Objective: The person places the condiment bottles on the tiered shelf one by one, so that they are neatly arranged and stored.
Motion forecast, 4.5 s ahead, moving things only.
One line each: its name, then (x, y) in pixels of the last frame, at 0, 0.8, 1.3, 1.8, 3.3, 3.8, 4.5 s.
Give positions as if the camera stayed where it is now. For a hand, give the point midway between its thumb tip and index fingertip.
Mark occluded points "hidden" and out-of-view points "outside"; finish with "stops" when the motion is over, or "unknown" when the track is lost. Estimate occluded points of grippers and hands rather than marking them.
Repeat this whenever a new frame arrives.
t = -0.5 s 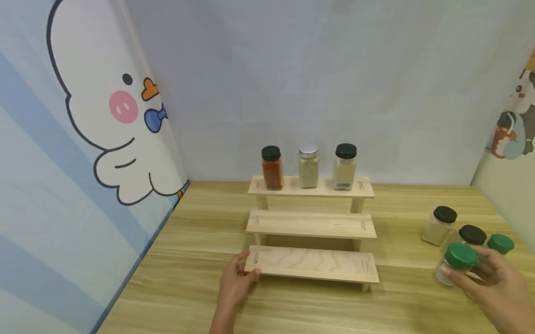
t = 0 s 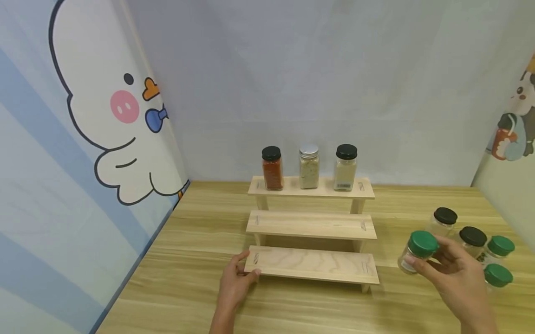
green-capped spice bottle: (417, 252) (386, 241) (363, 234) (339, 226) (293, 213) (281, 209) (273, 207)
right hand: (402, 242) (373, 232) (353, 224) (331, 219) (286, 206) (276, 201) (268, 200)

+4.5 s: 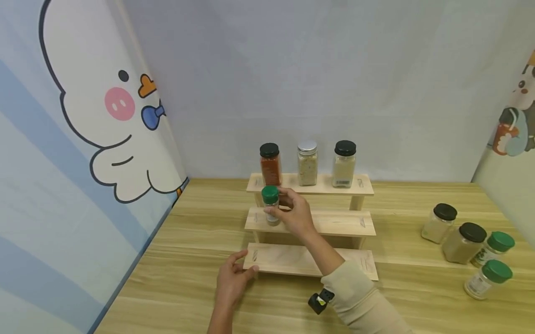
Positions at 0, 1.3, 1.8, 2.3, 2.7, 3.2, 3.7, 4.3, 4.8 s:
right hand: (266, 197) (302, 213) (327, 222) (355, 224) (375, 226) (406, 235) (446, 240) (493, 243) (483, 247)

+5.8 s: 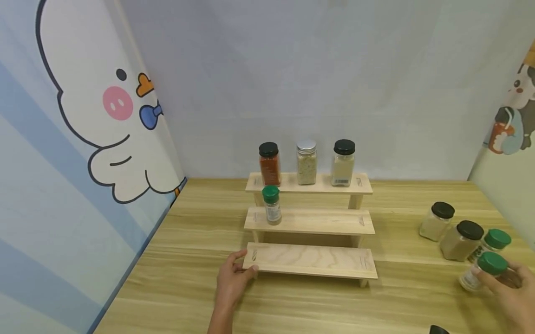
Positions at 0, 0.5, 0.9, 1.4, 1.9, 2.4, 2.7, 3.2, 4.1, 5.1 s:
green-capped spice bottle: (482, 271) (462, 254) (431, 240) (389, 226) (353, 221) (333, 216) (323, 215) (317, 206) (310, 204) (310, 204)
right hand: (469, 254) (449, 243) (422, 230) (382, 218) (347, 213) (328, 208) (319, 207) (311, 198) (305, 195) (343, 206)

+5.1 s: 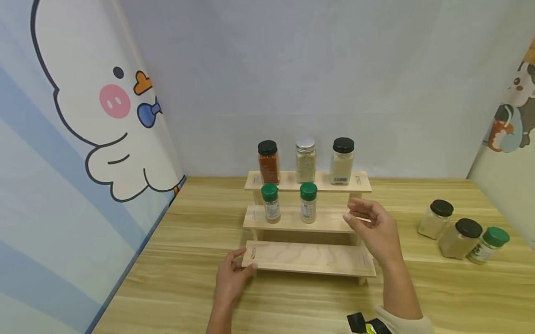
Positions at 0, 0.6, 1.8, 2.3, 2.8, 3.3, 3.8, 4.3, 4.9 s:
right hand: (342, 205) (381, 206) (445, 227) (449, 232) (456, 231) (455, 229) (451, 228) (450, 232) (459, 234)

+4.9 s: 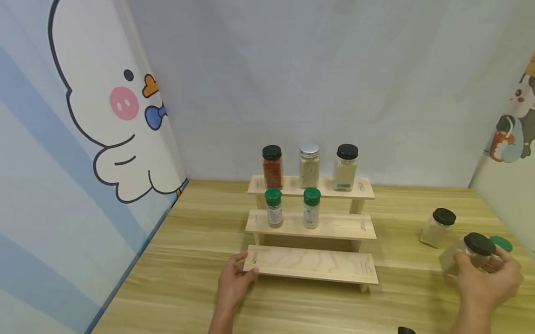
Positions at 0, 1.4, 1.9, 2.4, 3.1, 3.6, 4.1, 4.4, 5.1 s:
large black-lidded jar of brown spice: (466, 254) (421, 230) (400, 224) (378, 216) (353, 211) (347, 209) stops
right hand: (462, 242) (420, 222) (398, 215) (376, 208) (350, 201) (341, 201) (339, 202) (344, 205) (388, 211)

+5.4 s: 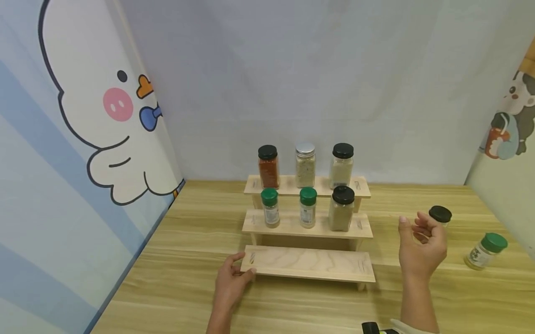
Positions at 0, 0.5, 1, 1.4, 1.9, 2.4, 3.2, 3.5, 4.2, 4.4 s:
green-capped herb bottle: (486, 250) (486, 250) (486, 250) (486, 250) (486, 250) (491, 250) (469, 257) (458, 258) (428, 256) (411, 256)
right hand: (399, 212) (424, 219) (452, 228) (476, 237) (483, 238) (475, 236) (455, 239) (440, 238) (408, 235) (394, 237)

